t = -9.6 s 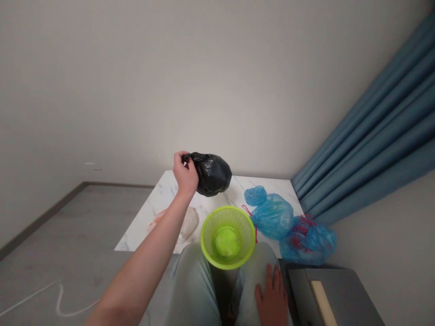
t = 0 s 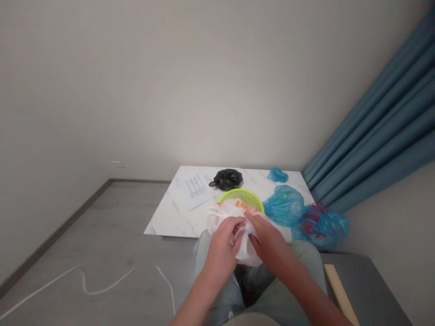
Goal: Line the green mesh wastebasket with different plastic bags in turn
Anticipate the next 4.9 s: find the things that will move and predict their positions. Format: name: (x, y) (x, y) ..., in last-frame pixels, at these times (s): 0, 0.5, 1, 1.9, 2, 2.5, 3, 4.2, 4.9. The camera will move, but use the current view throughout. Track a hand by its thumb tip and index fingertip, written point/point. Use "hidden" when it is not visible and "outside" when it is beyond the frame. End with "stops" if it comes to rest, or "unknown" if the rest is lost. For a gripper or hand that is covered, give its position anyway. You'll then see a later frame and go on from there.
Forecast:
white plastic bag with orange print: (238, 231) (254, 225) (249, 210) (244, 217) (244, 218) (237, 223) (236, 227) (241, 217) (239, 213)
green mesh wastebasket: (241, 206) (241, 206) (241, 206) (241, 206) (241, 206) (241, 206) (241, 206) (241, 206) (240, 216)
left hand: (244, 233)/(247, 224) (219, 227)/(218, 208) (213, 204)/(216, 203) (212, 222)/(207, 222) (210, 224)/(205, 223) (197, 233)/(190, 232) (222, 244)/(219, 225) (234, 206)/(235, 204) (232, 190)/(229, 192)
right hand: (255, 236)/(242, 214) (284, 222)/(281, 214) (284, 203)/(284, 196) (278, 214)/(274, 207) (277, 214)/(277, 208) (278, 214)/(276, 197) (260, 206)/(260, 203) (251, 201)/(255, 198) (254, 193)/(253, 195)

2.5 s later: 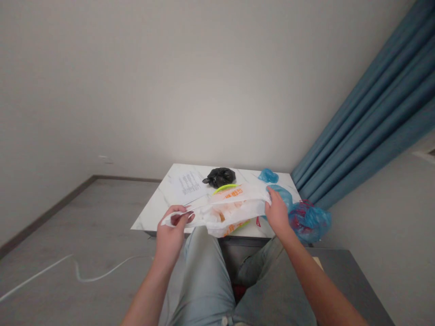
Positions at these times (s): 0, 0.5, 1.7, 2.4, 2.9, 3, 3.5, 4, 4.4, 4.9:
left hand: (193, 213)/(186, 214) (217, 220)/(215, 204) (227, 200)/(228, 199) (226, 184)/(222, 187) (226, 183)/(223, 189) unknown
right hand: (269, 202)/(266, 188) (252, 197)/(252, 195) (243, 195)/(247, 194) (247, 188)/(246, 191) (244, 189)/(246, 195) (244, 192)/(245, 197) (255, 191)/(253, 192) (254, 212)/(254, 211) (257, 214)/(257, 208) (255, 215)/(253, 213)

